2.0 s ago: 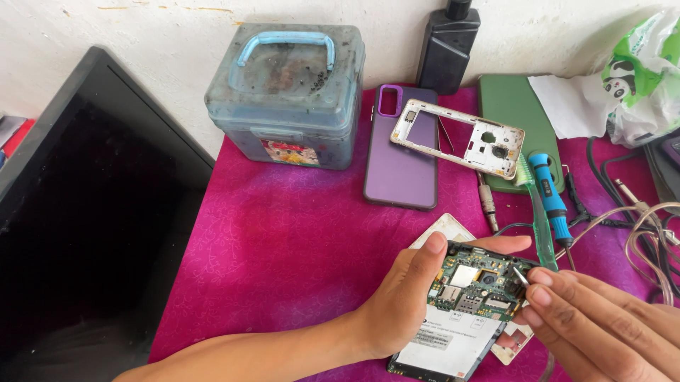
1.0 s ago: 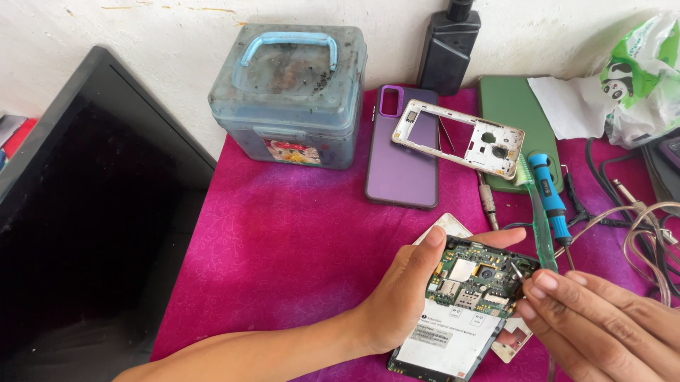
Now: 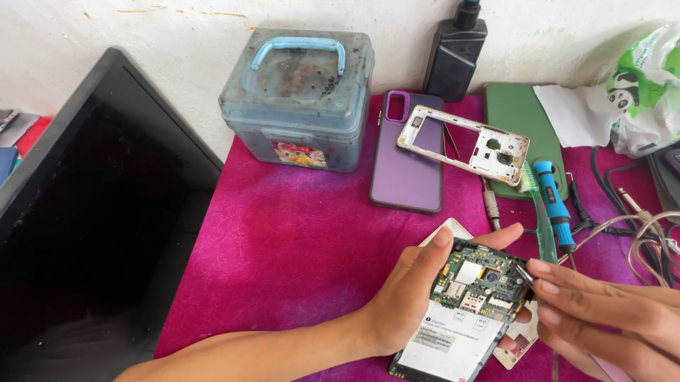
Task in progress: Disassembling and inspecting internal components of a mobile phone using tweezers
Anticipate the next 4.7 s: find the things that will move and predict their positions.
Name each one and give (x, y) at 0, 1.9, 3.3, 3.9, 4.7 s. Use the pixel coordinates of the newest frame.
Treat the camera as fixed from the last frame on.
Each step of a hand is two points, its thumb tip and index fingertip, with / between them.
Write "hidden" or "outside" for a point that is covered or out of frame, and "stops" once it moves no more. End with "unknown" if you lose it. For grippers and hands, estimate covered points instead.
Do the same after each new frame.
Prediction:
opened smartphone with exposed circuit board: (465, 311) (468, 283) (437, 270) stops
metal tweezers: (561, 313) (561, 246) (492, 315) (475, 311) (482, 306)
left hand: (451, 232)/(517, 228) (457, 256)/(470, 189) (466, 321)/(438, 238) (470, 305)/(435, 239) (474, 314)/(437, 230)
right hand: (548, 350)/(540, 300) (510, 239)/(478, 218) (457, 310)/(458, 297) (458, 307)/(456, 291) (457, 314)/(458, 291)

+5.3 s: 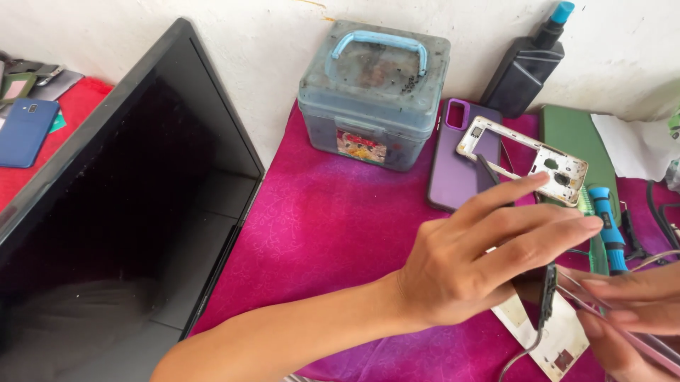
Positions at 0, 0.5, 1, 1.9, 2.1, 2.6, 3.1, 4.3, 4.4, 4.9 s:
opened smartphone with exposed circuit board: (526, 249) (518, 237) (525, 242) (521, 240) (515, 238) (510, 236) (512, 238) (515, 230) stops
metal tweezers: (622, 329) (615, 357) (594, 343) (604, 360) (604, 359) (593, 364) (584, 367) (583, 355) (583, 355) (598, 376)
left hand: (547, 239)/(582, 223) (572, 237)/(589, 230) (552, 247)/(591, 235) (540, 237)/(592, 237) (558, 248)/(587, 242) (553, 254)/(569, 263) (553, 254)/(570, 264) (536, 245)/(570, 258) (533, 245)/(562, 260) (528, 247)/(546, 258)
right hand: (583, 314)/(609, 315) (593, 336)/(567, 304) (563, 361)/(565, 315) (565, 327)/(552, 312) (562, 337)/(559, 333) (540, 357)/(559, 348) (550, 367)/(549, 339) (554, 309)/(564, 344) (555, 308)/(561, 339) (546, 315)/(577, 366)

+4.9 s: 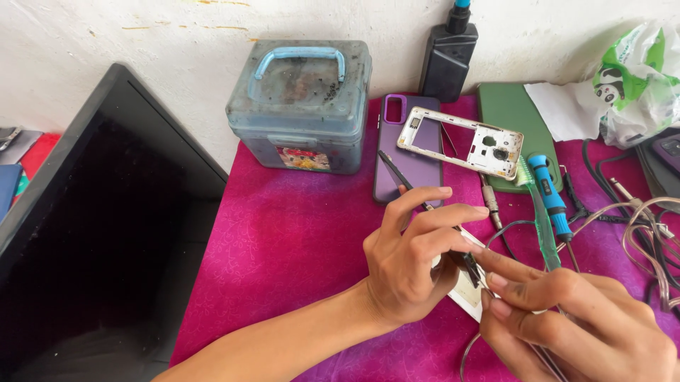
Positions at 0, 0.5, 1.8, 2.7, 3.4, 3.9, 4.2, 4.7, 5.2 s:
opened smartphone with exposed circuit board: (433, 214) (444, 213) (474, 217) (456, 209) (458, 217) (455, 218) (455, 219) (456, 223) (462, 225)
metal tweezers: (528, 340) (524, 325) (570, 322) (547, 311) (557, 311) (555, 309) (553, 313) (547, 322) (554, 328)
left hand: (451, 227)/(462, 236) (472, 230)/(479, 233) (472, 241)/(435, 155) (460, 245)/(420, 169) (461, 263)/(468, 182) (473, 259)/(409, 180) (476, 264)/(424, 181) (475, 274)/(447, 183) (453, 249)/(416, 162)
right hand: (479, 289)/(510, 333) (494, 283)/(504, 313) (546, 324)/(525, 299) (552, 348)/(509, 282) (570, 332)/(527, 278) (550, 338)/(527, 291) (554, 338)/(523, 297) (553, 316)/(523, 308) (549, 333)/(531, 319)

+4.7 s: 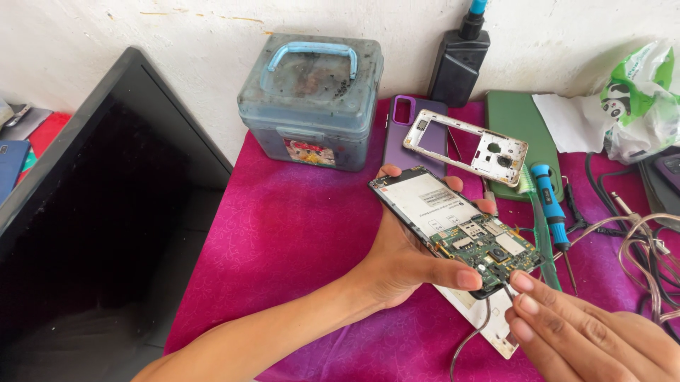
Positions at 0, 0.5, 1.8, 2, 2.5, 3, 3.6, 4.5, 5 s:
opened smartphone with exposed circuit board: (455, 228) (460, 230) (458, 234) (461, 234) (461, 238) (452, 245) (437, 236) (435, 243) (443, 243)
metal tweezers: (537, 331) (543, 338) (544, 338) (551, 332) (556, 332) (549, 344) (563, 347) (550, 332) (555, 329)
left hand: (470, 279)/(448, 189) (449, 253)/(420, 165) (453, 265)/(463, 186) (452, 260)/(444, 184) (452, 262)/(448, 191) (451, 259)/(414, 182) (420, 195)/(402, 185) (416, 191)/(411, 197) (437, 215)/(419, 191)
right hand: (543, 326)/(515, 316) (538, 342)/(521, 327) (545, 342)/(531, 332) (549, 356)/(532, 326) (555, 373)/(547, 315) outside/(529, 334) (562, 372)/(543, 309) (572, 368)/(543, 334) (553, 338)/(523, 280)

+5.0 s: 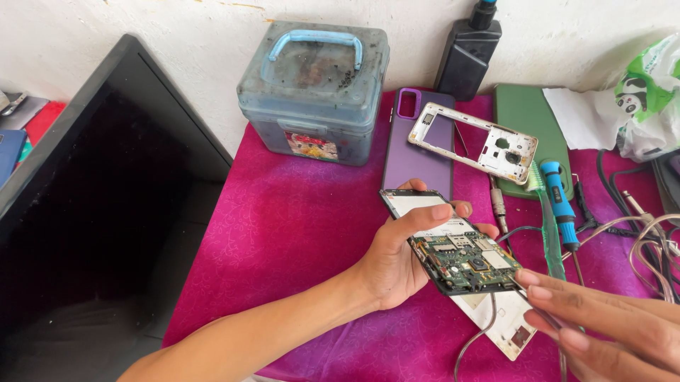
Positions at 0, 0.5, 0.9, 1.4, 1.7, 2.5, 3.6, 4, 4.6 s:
metal tweezers: (568, 334) (551, 340) (551, 341) (554, 343) (570, 348) (552, 344) (577, 336) (576, 345) (579, 342)
left hand: (446, 213)/(427, 188) (451, 222)/(426, 191) (453, 223)/(428, 192) (446, 246)/(432, 189) (448, 283)/(457, 200) (454, 270)/(435, 193) (457, 274)/(422, 176) (452, 274)/(430, 179) (449, 274)/(424, 185)
right hand: (565, 343)/(535, 282) (542, 337)/(544, 305) (539, 339)/(548, 308) (548, 357)/(551, 312) (574, 371)/(547, 311) (543, 340)/(553, 311) (586, 358)/(544, 305) (582, 362)/(546, 302) (583, 362)/(549, 299)

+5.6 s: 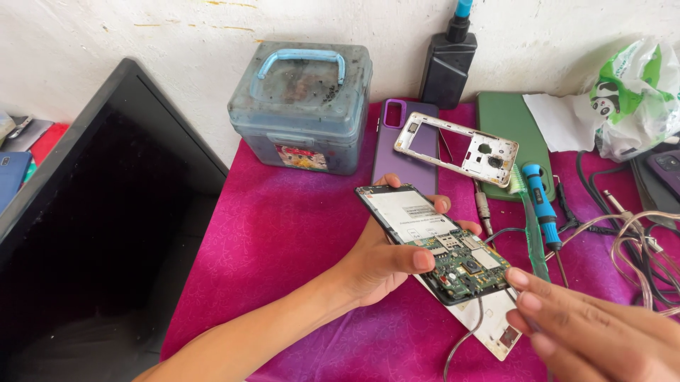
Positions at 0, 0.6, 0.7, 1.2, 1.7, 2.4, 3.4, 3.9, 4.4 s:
opened smartphone with exposed circuit board: (435, 242) (431, 239) (432, 239) (433, 242) (432, 239) (427, 227) (430, 238) stops
metal tweezers: (540, 332) (542, 328) (543, 328) (559, 330) (545, 328) (564, 324) (550, 325) (542, 328) (545, 323)
left hand: (429, 260)/(405, 194) (439, 275)/(416, 191) (441, 275)/(409, 185) (440, 274)/(424, 195) (445, 283)/(426, 191) (428, 252)/(392, 180) (438, 265)/(407, 185) (446, 275)/(417, 193) (443, 276)/(420, 191)
right hand: (533, 336)/(522, 287) (539, 321)/(523, 301) (534, 320)/(527, 289) (547, 335)/(522, 285) (540, 327)/(525, 314) (553, 340)/(553, 326) (551, 344)/(529, 295) (529, 327)/(522, 319) (538, 344)/(524, 311)

